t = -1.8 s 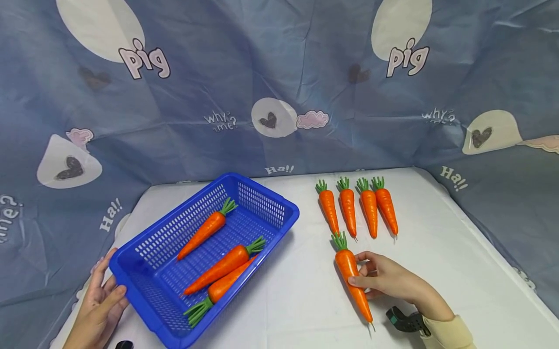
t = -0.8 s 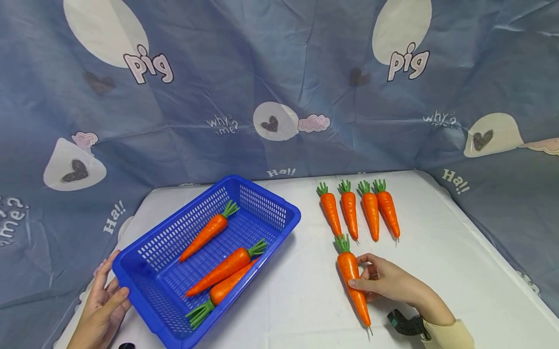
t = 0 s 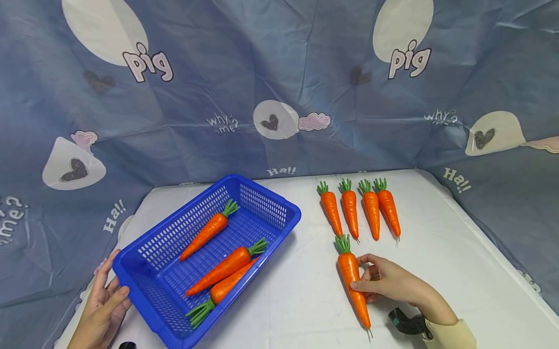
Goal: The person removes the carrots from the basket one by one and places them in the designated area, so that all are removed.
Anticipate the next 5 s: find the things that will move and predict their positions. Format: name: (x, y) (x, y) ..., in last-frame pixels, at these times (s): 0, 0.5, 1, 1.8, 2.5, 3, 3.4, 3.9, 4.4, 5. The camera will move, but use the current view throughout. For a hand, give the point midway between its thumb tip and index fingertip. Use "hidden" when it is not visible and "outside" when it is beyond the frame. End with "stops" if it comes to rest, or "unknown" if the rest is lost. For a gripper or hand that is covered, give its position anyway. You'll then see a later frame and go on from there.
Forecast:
right hand: (347, 275) (347, 276) (347, 275) (351, 270) (357, 244) (324, 223) (289, 212) (248, 211) (220, 216) (215, 217)

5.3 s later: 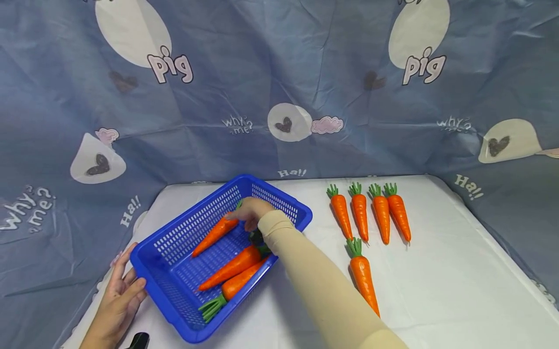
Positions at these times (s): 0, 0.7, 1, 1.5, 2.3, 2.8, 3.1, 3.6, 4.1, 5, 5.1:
orange toy carrot: (218, 232) (218, 233) (218, 233) (219, 235) (231, 236) (231, 236) (231, 235) (237, 225) (240, 213) (258, 204) (261, 203)
right hand: (227, 218) (225, 222) (225, 221) (225, 222) (231, 224) (229, 224) (229, 221) (233, 213) (234, 202) (248, 186) (251, 184)

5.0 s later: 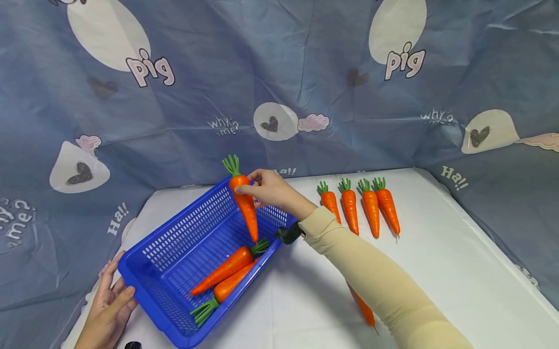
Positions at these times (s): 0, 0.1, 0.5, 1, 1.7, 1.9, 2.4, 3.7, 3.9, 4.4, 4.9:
orange toy carrot: (246, 205) (249, 204) (264, 206) (291, 210) (320, 223) (327, 227) (342, 237) (371, 256) (374, 260) (378, 266) (380, 271)
right hand: (236, 187) (239, 186) (253, 187) (280, 191) (311, 203) (319, 206) (332, 216) (362, 234) (365, 237) (370, 244) (370, 251)

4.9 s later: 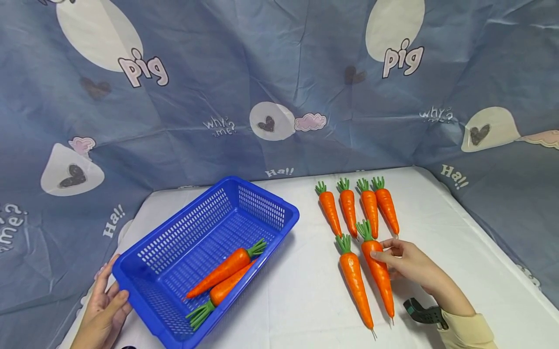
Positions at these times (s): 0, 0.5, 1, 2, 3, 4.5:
orange toy carrot: (378, 272) (377, 278) (376, 279) (373, 280) (371, 278) (344, 270)
right hand: (369, 252) (367, 258) (365, 260) (364, 261) (368, 256) (287, 223)

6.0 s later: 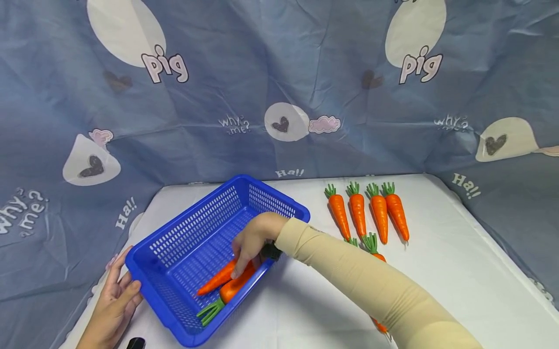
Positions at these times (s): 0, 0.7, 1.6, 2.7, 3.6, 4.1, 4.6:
orange toy carrot: (227, 272) (201, 242) (199, 243) (198, 242) (203, 241) stops
orange toy carrot: (238, 281) (228, 271) stops
right hand: (233, 272) (222, 259) (206, 242) (185, 253) (211, 242) (209, 233) (185, 251)

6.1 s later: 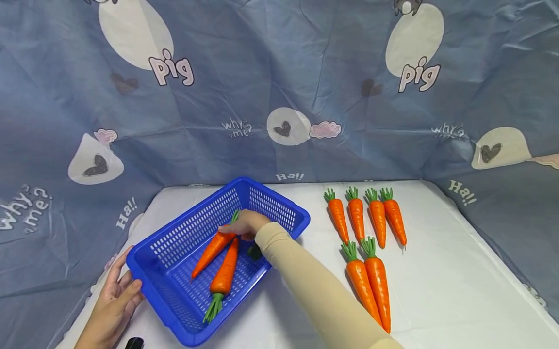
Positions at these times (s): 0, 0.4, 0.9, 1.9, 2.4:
orange toy carrot: (215, 248) (215, 250) (214, 250) (212, 245) (210, 237)
right hand: (224, 230) (222, 231) (220, 232) (216, 228) (215, 221)

